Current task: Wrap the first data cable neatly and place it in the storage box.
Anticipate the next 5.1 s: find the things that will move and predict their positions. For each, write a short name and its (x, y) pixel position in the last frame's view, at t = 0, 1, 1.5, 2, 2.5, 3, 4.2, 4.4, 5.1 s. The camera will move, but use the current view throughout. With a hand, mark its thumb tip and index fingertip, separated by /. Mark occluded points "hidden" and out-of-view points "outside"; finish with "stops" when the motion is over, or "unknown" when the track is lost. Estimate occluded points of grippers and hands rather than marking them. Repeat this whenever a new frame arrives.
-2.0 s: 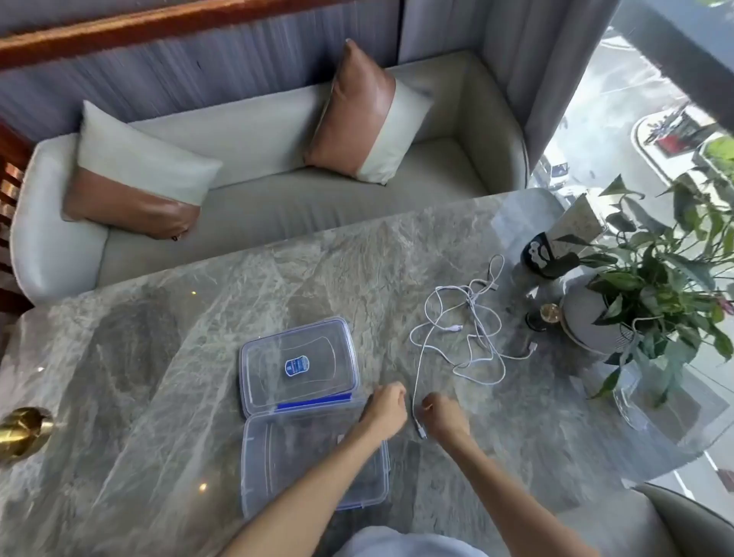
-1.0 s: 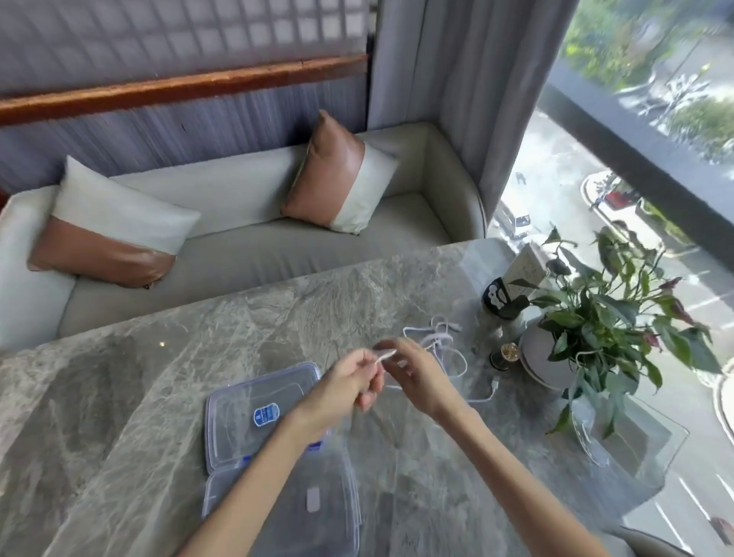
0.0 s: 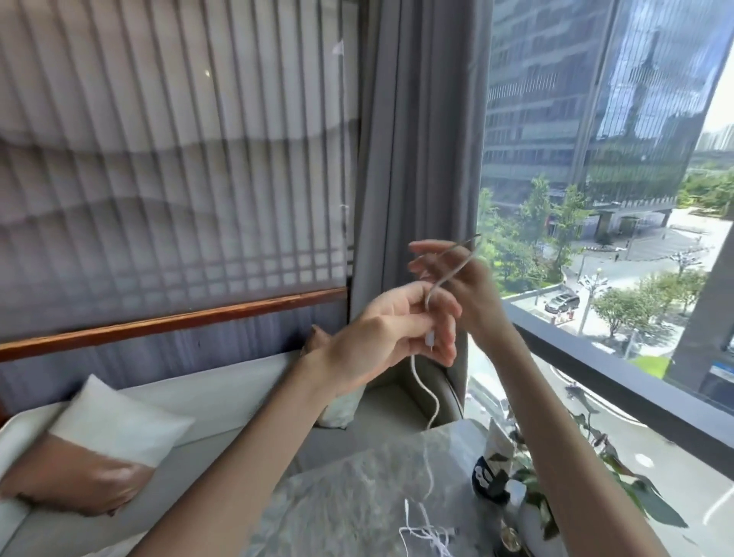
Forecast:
white data cable: (442, 287) (438, 327) (398, 323) (413, 400) (409, 437) (398, 380) (403, 360) (372, 368) (431, 407)
left hand: (435, 322)/(455, 315) (422, 338)/(425, 356) (386, 344)/(395, 357) (404, 375)/(411, 390) (414, 342)/(434, 331) (434, 485)/(437, 478) (327, 436)/(332, 451) (325, 377)/(329, 407) (381, 347)/(363, 377)
right hand: (433, 274)/(417, 255) (433, 440)/(444, 376) (417, 472)/(409, 479) (440, 388)/(428, 347) (378, 375)/(369, 388) (400, 299)/(383, 310) (475, 298)/(462, 303) (460, 361)/(478, 399) (396, 352)/(380, 344)

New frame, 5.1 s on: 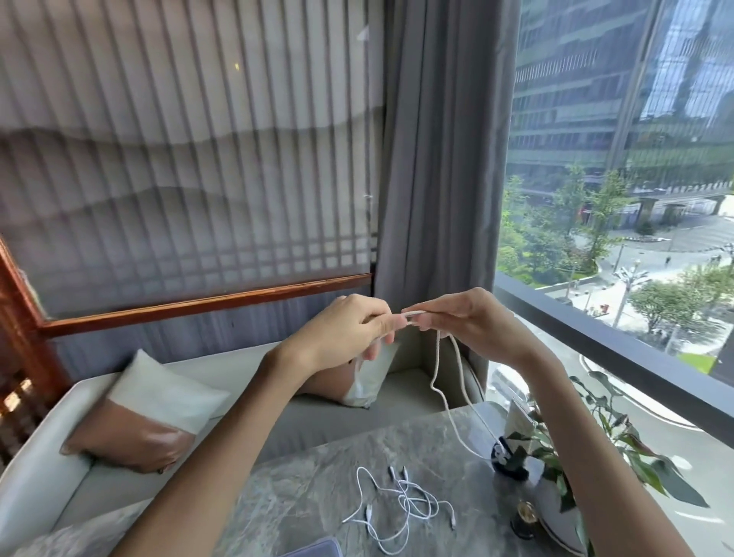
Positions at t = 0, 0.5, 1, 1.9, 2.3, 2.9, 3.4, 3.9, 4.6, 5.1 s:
white data cable: (450, 373) (452, 340) (411, 358) (449, 304) (416, 350) (431, 355) (378, 326) (443, 360) (428, 391) (423, 386)
left hand: (404, 313)/(388, 340) (426, 293)/(435, 320) (425, 291)/(446, 285) (471, 302)/(501, 293) (425, 312)/(452, 344) (445, 323)/(473, 347) (395, 346)/(411, 319) (461, 372)/(494, 356) (405, 337)/(485, 380) (396, 327)/(475, 384)
right hand: (417, 319)/(403, 312) (436, 261)/(416, 254) (410, 390)/(415, 401) (430, 320)/(434, 335) (445, 369)/(440, 374) (432, 317)/(423, 325) (395, 462)/(389, 466) (424, 358)/(421, 369) (419, 290)/(415, 294) (407, 282)/(407, 290)

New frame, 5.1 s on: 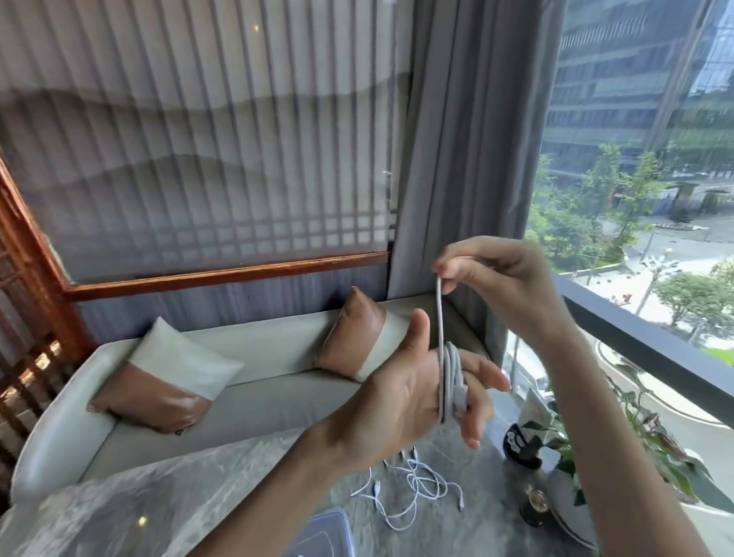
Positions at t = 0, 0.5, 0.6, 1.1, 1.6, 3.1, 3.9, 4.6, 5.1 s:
white data cable: (451, 379) (391, 358) (423, 382) (400, 371) (402, 383) (408, 361) (390, 361) (386, 366) (392, 357)
left hand: (424, 312)/(511, 381) (379, 315)/(426, 357) (407, 328)/(470, 384) (412, 333)/(441, 356) (424, 358)/(443, 396) (398, 356)/(402, 350) (376, 326)/(388, 318) (366, 326)/(384, 355) (378, 325)/(394, 358)
right hand: (438, 262)/(437, 272) (416, 420)/(417, 411) (438, 363)/(441, 365) (405, 392)/(390, 388) (417, 386)/(412, 406) (424, 367)/(416, 374) (396, 340)/(373, 329) (386, 340)/(386, 342) (401, 348)/(386, 335)

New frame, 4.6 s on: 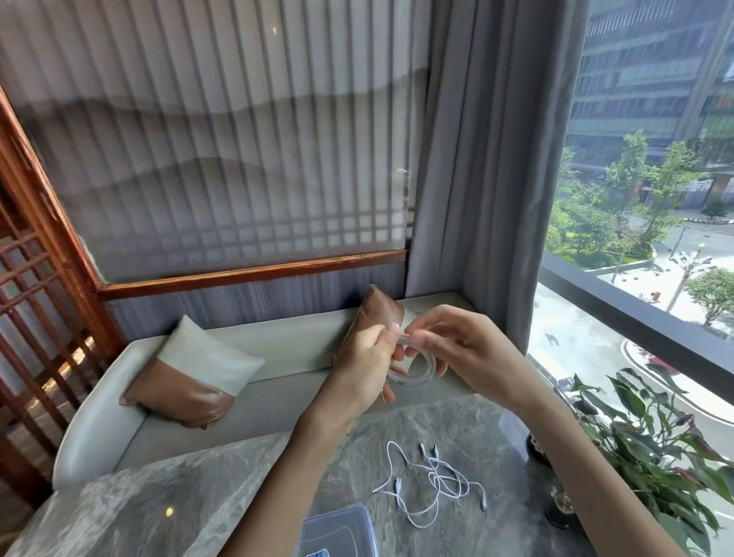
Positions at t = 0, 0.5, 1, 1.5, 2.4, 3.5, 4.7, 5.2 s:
white data cable: (412, 361) (418, 351) (414, 346) (417, 373) (436, 367) (445, 412) (392, 385) (395, 375)
left hand: (391, 322)/(409, 350) (404, 320)/(420, 352) (389, 309)/(400, 344) (402, 333)/(404, 367) (419, 348)/(414, 369) (440, 369)/(431, 407) (377, 372)/(399, 379) (365, 386)/(367, 411)
right hand: (412, 335)/(412, 337) (426, 343)/(412, 330) (430, 348)/(410, 341) (442, 361)/(425, 344) (424, 371)/(413, 363) (465, 402)/(453, 424) (412, 382)/(393, 376) (418, 370)/(406, 378)

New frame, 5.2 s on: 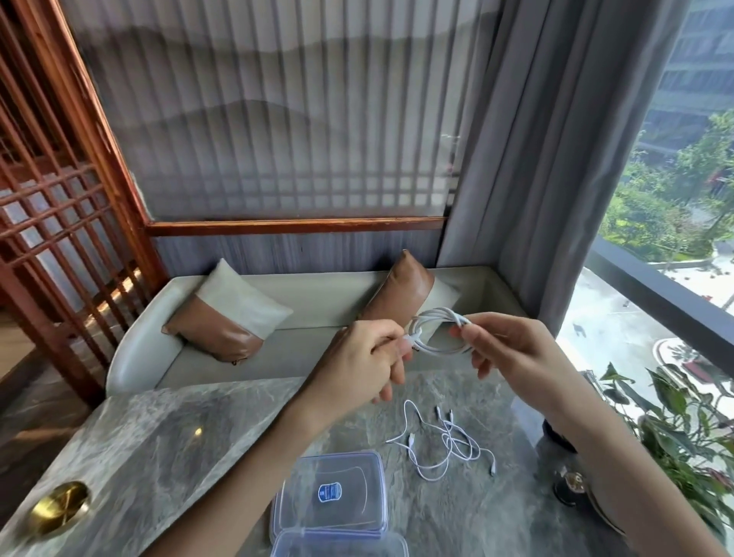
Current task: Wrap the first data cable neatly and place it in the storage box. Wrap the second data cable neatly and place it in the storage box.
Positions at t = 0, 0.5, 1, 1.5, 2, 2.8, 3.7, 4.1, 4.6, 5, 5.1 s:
white data cable: (437, 331) (380, 413) outside outside outside outside outside hidden hidden hidden hidden
white flat data cable: (456, 443) (456, 443) (456, 443) (456, 443) (456, 443) (450, 410) (488, 422) (540, 387) (610, 304) (559, 347) (548, 267)
left hand: (405, 338)/(404, 361) (344, 395)/(355, 406) outside outside outside (406, 446)/(405, 460) (466, 384)/(471, 392) (562, 256)/(572, 267) (643, 206)/(686, 200) (589, 212)/(618, 177) (543, 212)/(565, 178)
right hand: (461, 329)/(448, 336) (402, 417)/(390, 422) outside outside outside (415, 450)/(416, 454) (474, 403)/(464, 398) (515, 408)/(508, 413) (544, 340)/(533, 305) (558, 242)/(540, 272) (522, 295)/(507, 313)

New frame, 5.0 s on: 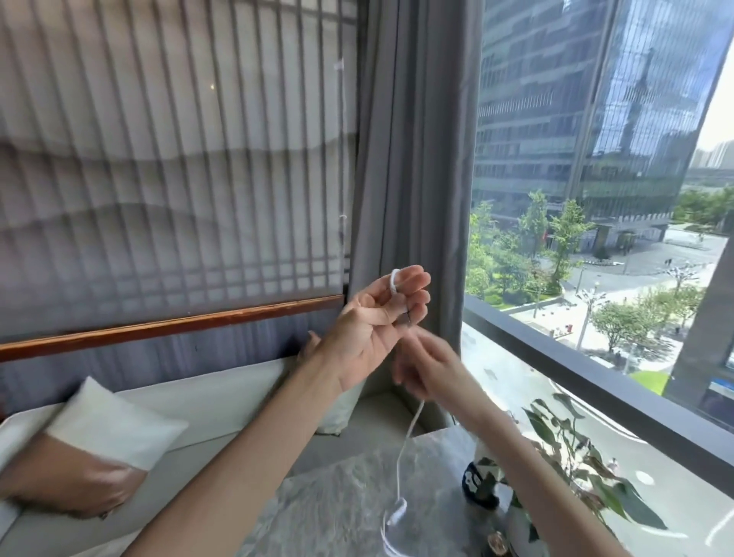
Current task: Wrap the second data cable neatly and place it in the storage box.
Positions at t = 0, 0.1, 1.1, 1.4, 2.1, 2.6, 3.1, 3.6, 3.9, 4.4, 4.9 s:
white flat data cable: (413, 423) (394, 351) (343, 396) (375, 366) (334, 331) (385, 320) (378, 349) (378, 370) (383, 365) (376, 395) (348, 389)
left hand: (411, 302)/(425, 274) (386, 302)/(397, 273) (333, 340)/(340, 323) (363, 369)/(387, 393) (281, 300)/(308, 315) (350, 298)/(373, 297) (370, 304)/(386, 321) (384, 369)/(401, 399) (368, 339)/(415, 346) (364, 382)/(398, 400) (341, 366)/(366, 371)
right hand: (397, 328)/(388, 356) (382, 377)/(374, 396) (344, 460)/(341, 461) (379, 344)/(374, 343) (392, 407)/(377, 409) (383, 365)/(350, 378) (373, 330)/(361, 346) (392, 363)/(389, 365) (375, 369)/(375, 392) (405, 344)/(392, 346) (353, 410)/(335, 409)

